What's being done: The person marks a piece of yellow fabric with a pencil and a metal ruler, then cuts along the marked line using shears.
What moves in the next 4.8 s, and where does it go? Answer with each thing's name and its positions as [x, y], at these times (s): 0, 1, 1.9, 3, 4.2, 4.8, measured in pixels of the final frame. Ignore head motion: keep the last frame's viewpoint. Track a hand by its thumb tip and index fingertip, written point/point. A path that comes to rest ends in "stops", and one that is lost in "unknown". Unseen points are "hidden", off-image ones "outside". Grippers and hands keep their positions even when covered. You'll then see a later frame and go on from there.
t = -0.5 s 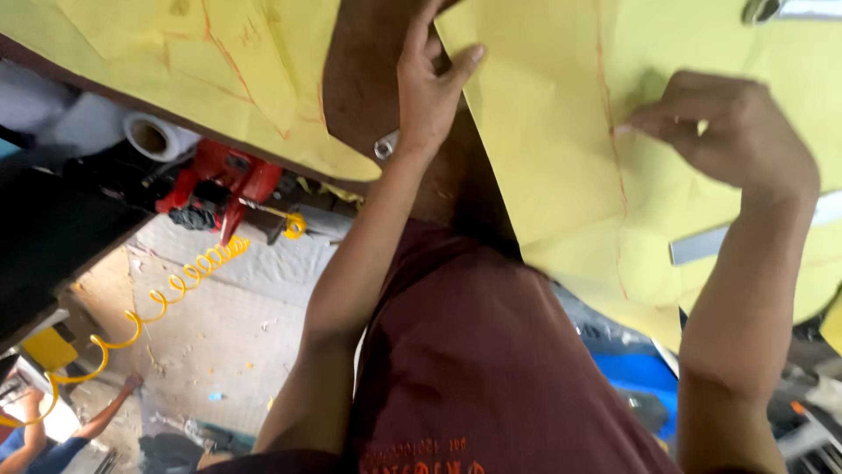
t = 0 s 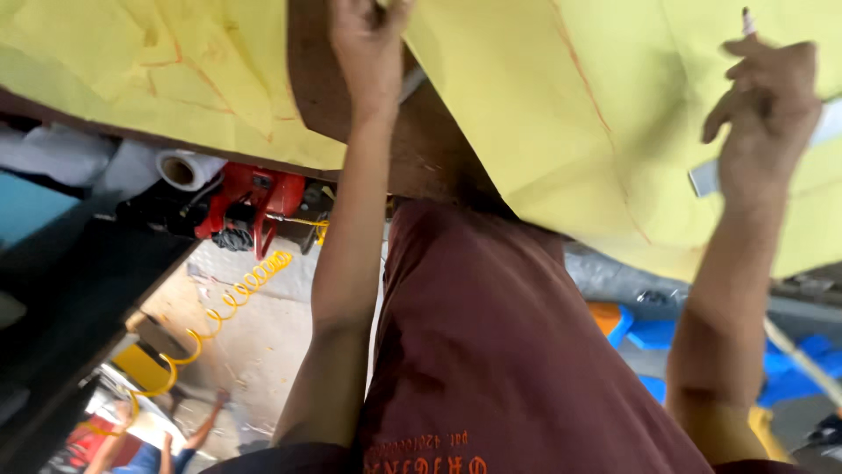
red and white pencil: [749, 29] [702, 206] [723, 189] [641, 28] outside outside
large yellow fabric sheet: [618, 112] [589, 109] outside stops
left hand: outside [623, 188]/[650, 175] [558, 50]/outside outside outside outside
right hand: [725, 98]/[713, 74] [668, 214]/[690, 196] [673, 190]/[700, 174] [600, 54]/[626, 29] outside outside

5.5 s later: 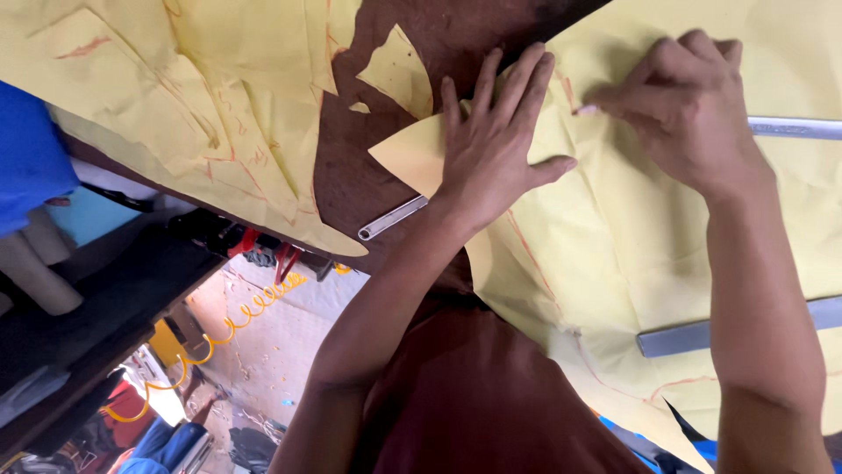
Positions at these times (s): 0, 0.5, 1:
red and white pencil: [588, 109] [626, 155] [610, 151]
left hand: [570, 170]/[543, 57] [570, 191]/[556, 82] [558, 185]/[576, 143]
right hand: [619, 106]/[608, 104] [635, 169]/[626, 159] [631, 157]/[630, 144]

